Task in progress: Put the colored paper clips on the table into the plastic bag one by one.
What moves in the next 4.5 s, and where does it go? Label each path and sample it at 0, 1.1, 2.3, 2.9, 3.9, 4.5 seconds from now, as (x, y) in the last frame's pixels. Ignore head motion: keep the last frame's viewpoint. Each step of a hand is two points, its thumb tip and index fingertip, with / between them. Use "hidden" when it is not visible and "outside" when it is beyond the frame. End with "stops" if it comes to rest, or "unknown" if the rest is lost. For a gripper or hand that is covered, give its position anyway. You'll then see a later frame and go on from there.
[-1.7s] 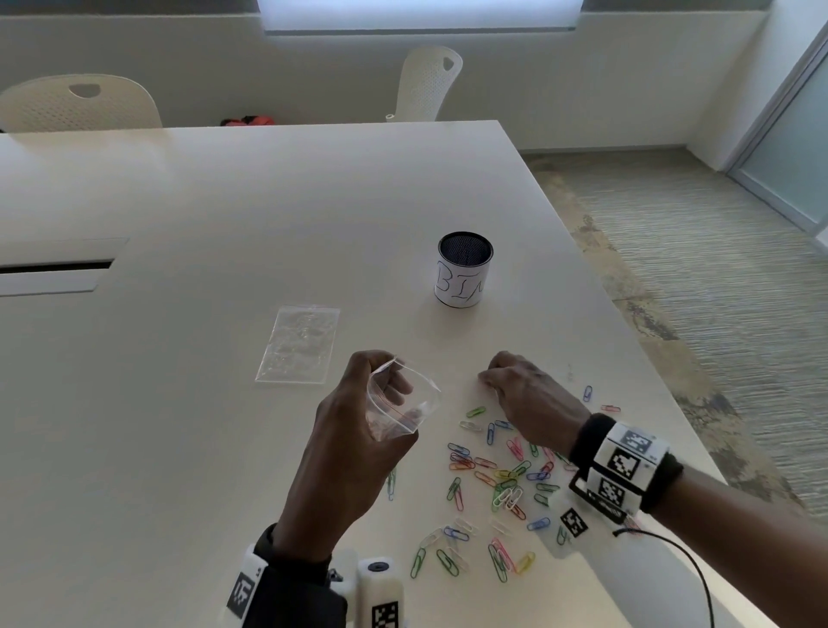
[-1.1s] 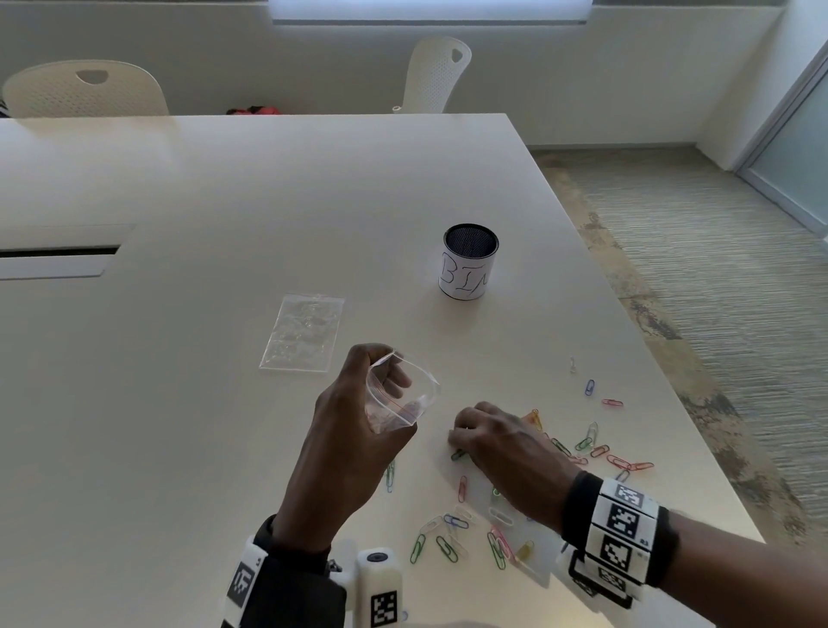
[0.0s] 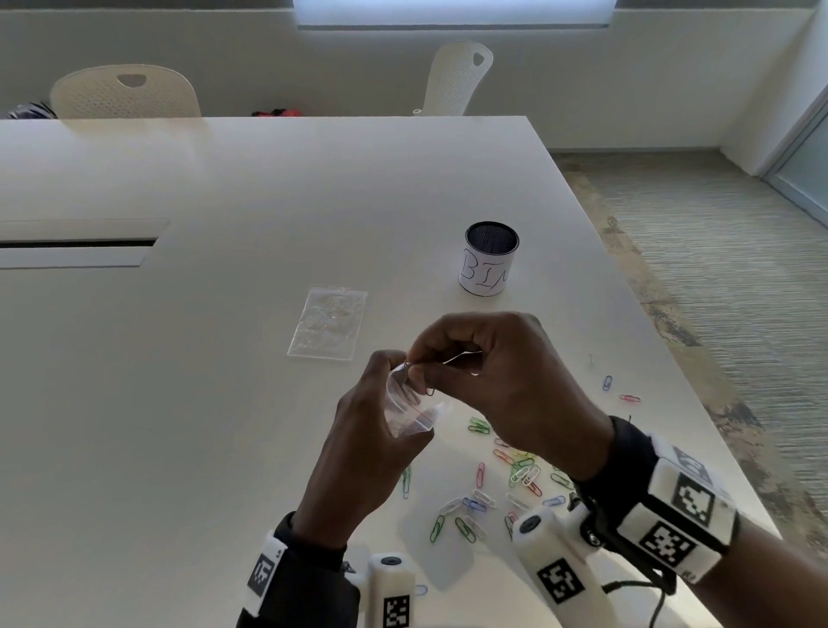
clear plastic zip bag: (411, 407) (358, 412) (400, 411) (405, 406) (416, 376) (427, 377)
bunch of green, blue and white paper clips: (457, 519) hidden (467, 396) (414, 387) hidden hidden
left hand: (437, 418)/(420, 377) (381, 426)/(361, 381) (420, 423)/(406, 380) (428, 421)/(418, 373) (434, 389)/(421, 348) (443, 391)/(432, 349)
right hand: (421, 374)/(419, 367) (432, 569)/(427, 572) (478, 405)/(475, 402) (426, 388)/(421, 390) (495, 453)/(485, 436) (514, 465)/(499, 461)

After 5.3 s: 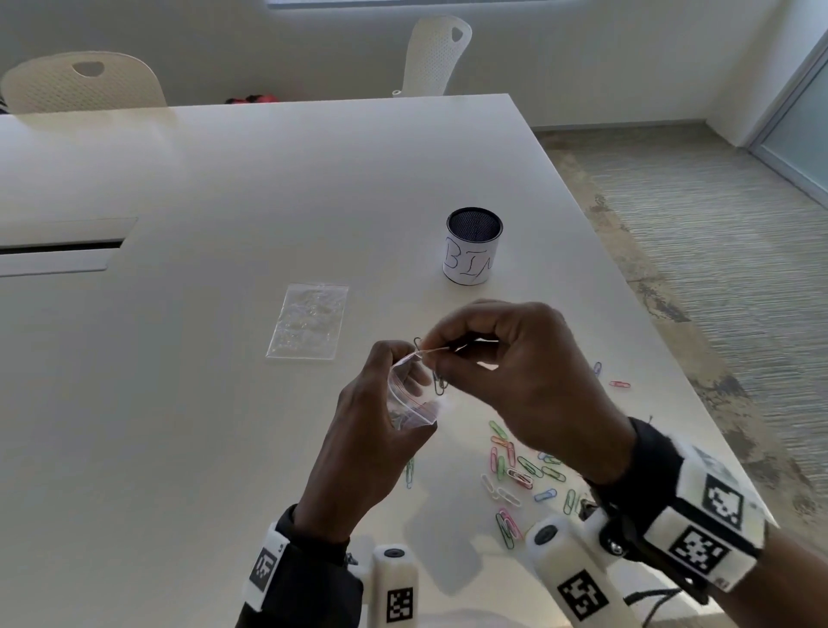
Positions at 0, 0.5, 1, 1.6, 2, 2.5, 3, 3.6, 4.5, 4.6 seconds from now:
clear plastic zip bag: (413, 399) (415, 398) (433, 392) (443, 387) (447, 392) (449, 398) (447, 403) (445, 401) (448, 394) (452, 400)
small bunch of colored paper clips: hidden hidden hidden hidden (545, 416) (539, 451) (533, 423) (461, 372) hidden hidden
left hand: (439, 411)/(422, 369) (440, 412)/(423, 368) (452, 407)/(441, 363) (462, 400)/(452, 358) (464, 407)/(454, 363) (468, 413)/(457, 368) (465, 417)/(454, 374) (467, 416)/(459, 365) (462, 412)/(453, 364) (467, 417)/(458, 370)
right hand: (432, 364)/(429, 355) (460, 353)/(456, 344) (606, 397)/(620, 367) (599, 360)/(572, 356) (548, 412)/(539, 390) (527, 465)/(516, 429) (533, 427)/(528, 422) (466, 381)/(452, 371) (486, 472)/(481, 437) (492, 503)/(475, 450)

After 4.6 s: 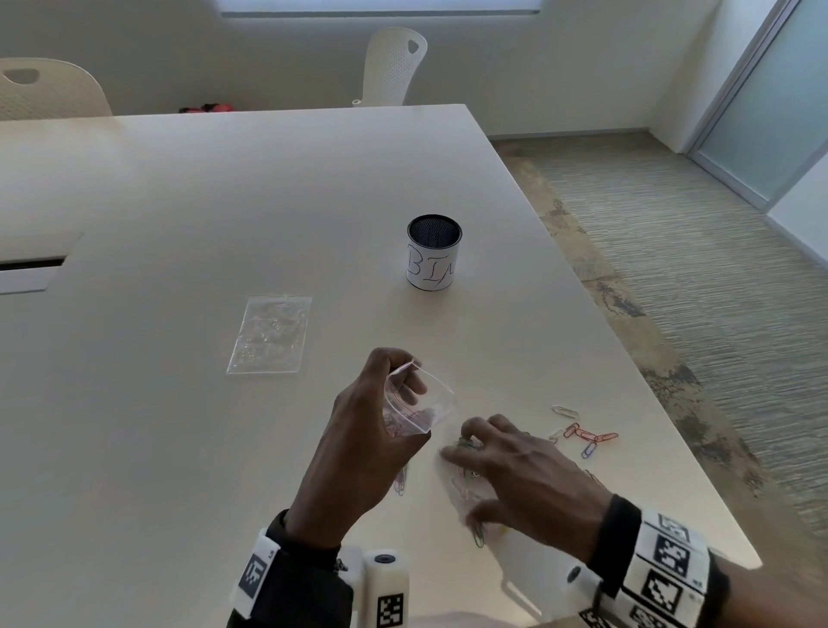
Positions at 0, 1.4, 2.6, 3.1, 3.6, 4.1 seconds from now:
clear plastic zip bag: (415, 405) (410, 407) (403, 414) (397, 418) (392, 424) (390, 428)
small bunch of colored paper clips: hidden (468, 487) (478, 490) (472, 448) (465, 393) (391, 408)
left hand: (431, 420)/(419, 375) (433, 421)/(421, 378) (422, 425)/(407, 382) (416, 428)/(401, 387) (409, 435)/(395, 393) (414, 437)/(403, 392)
right hand: (460, 504)/(442, 453) (433, 387)/(423, 378) (510, 501)/(477, 513) (501, 471)/(484, 486) (470, 392)/(467, 384) (410, 409)/(397, 401)

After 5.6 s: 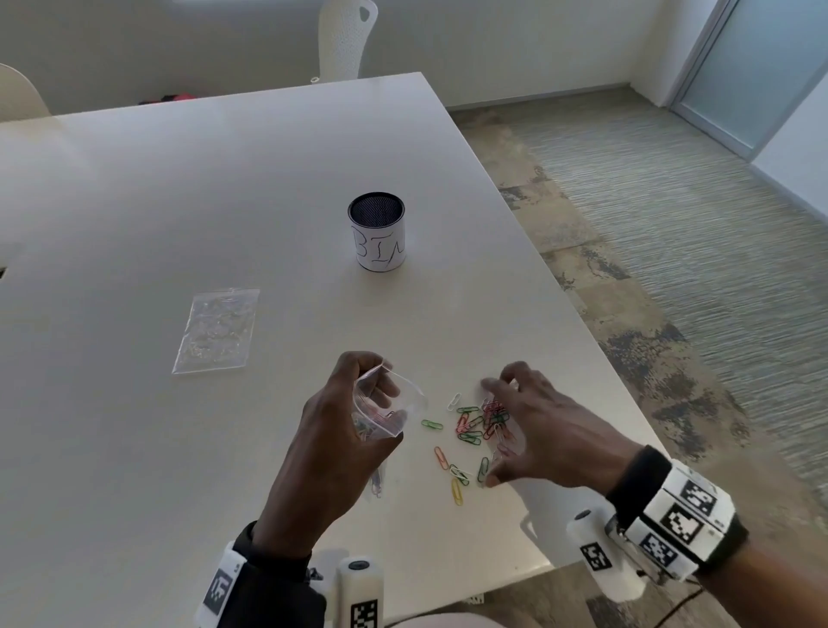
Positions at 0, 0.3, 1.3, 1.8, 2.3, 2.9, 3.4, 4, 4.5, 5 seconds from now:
clear plastic zip bag: (386, 408) (393, 410) (390, 420) (380, 418) (361, 414) (361, 426) stops
small bunch of colored paper clips: (489, 418) (455, 444) (399, 380) hidden hidden hidden hidden hidden hidden hidden
small bunch of colored paper clips: hidden hidden (465, 455) (465, 455) (465, 455) (457, 460) (440, 453) (454, 419) (370, 398) (343, 406)
left hand: (403, 422)/(390, 377) (411, 419)/(397, 381) (418, 430)/(396, 387) (409, 424)/(385, 386) (384, 420)/(363, 384) (385, 432)/(364, 395) (386, 440)/(364, 403) (384, 442)/(365, 404) (394, 437)/(373, 401) (394, 430)/(370, 391)
right hand: (485, 483)/(480, 384) (463, 448)/(450, 436) (414, 393)/(409, 383) (410, 366)/(400, 363) (489, 374)/(480, 359) (447, 449)/(450, 373) (445, 447)/(435, 442) (461, 419)/(457, 418) (387, 396)/(383, 388) (362, 399)/(349, 392)

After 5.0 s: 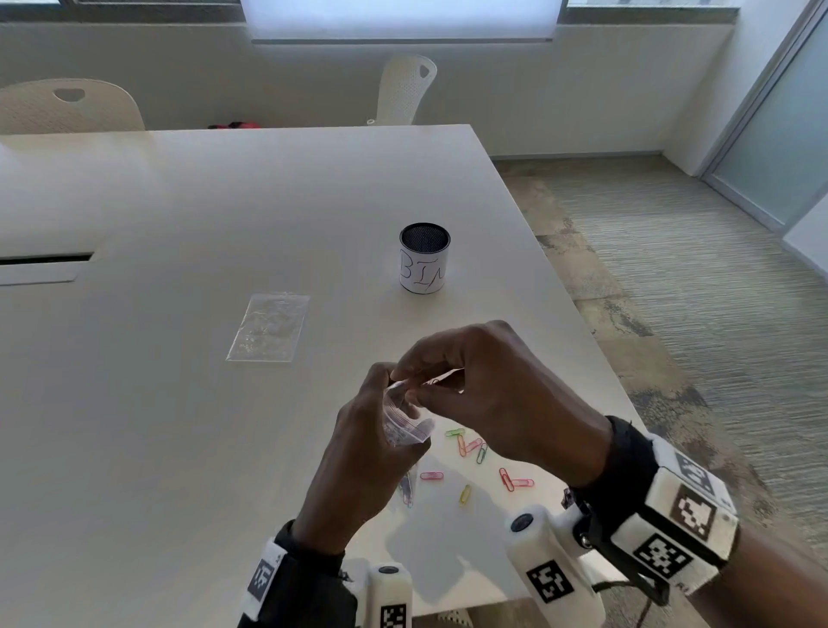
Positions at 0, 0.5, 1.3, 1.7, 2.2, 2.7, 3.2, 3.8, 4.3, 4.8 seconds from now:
clear plastic zip bag: (406, 421) (410, 413) (394, 415) (397, 418) (384, 421) (381, 422) (382, 418) (386, 422) (406, 426) (397, 426)
small bunch of colored paper clips: (470, 454) (470, 454) (470, 454) (472, 453) (460, 469) (440, 455) (448, 468) (457, 439) (426, 392) hidden
left hand: (431, 428)/(416, 387) (433, 422)/(418, 384) (416, 424)/(398, 385) (419, 430)/(403, 388) (405, 430)/(389, 390) (402, 431)/(382, 390) (403, 424)/(386, 386) (408, 428)/(391, 391) (426, 436)/(411, 397) (420, 431)/(402, 396)
right hand: (414, 390)/(404, 382) (454, 384)/(422, 359) (504, 489)/(509, 447) (483, 448)/(482, 430) (464, 504)/(468, 418) (423, 472)/(413, 428) (479, 487)/(448, 485) (465, 443)/(466, 445) (437, 400)/(439, 398) (450, 382)/(444, 374)

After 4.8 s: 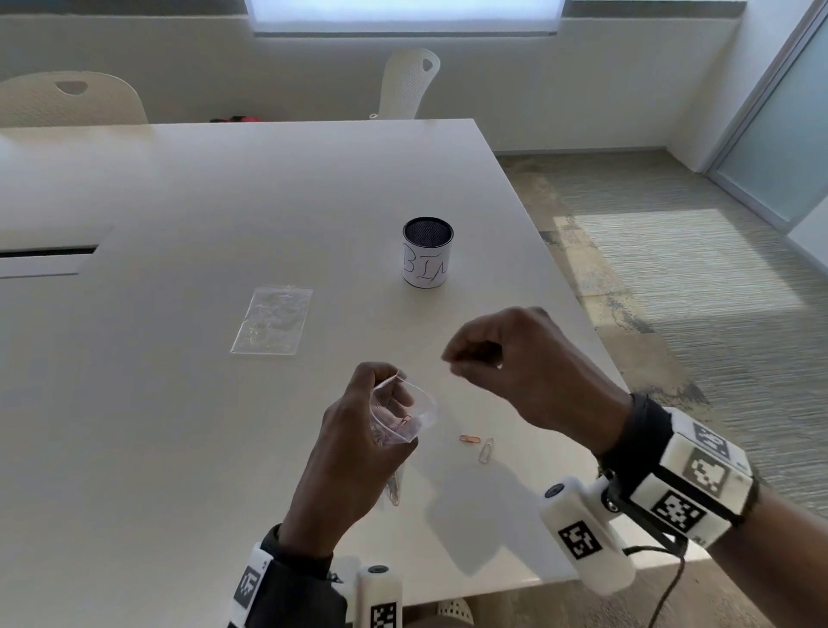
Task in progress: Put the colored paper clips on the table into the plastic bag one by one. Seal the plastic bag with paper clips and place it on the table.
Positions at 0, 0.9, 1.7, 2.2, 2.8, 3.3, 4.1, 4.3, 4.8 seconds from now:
clear plastic zip bag: (401, 417) (391, 413) (388, 411) (386, 412) (387, 410) (398, 409) (425, 377) (429, 373) (447, 382)
orange and white paper clip pair: (479, 445) hidden hidden (460, 383) hidden hidden hidden hidden hidden
left hand: (423, 423)/(406, 388) (412, 420)/(394, 382) (408, 416)/(391, 379) (406, 418)/(389, 381) (407, 415)/(392, 373) (421, 408)/(375, 345) (391, 340)/(387, 355) (383, 336)/(384, 343) (413, 364)/(416, 365)
right hand: (453, 374)/(448, 366) (473, 445)/(475, 449) (468, 440)/(462, 437) (460, 375)/(458, 374) (384, 427)/(395, 407) (410, 389)/(415, 391) (468, 364)/(479, 350) (475, 342)/(483, 317) (480, 344)/(483, 340)

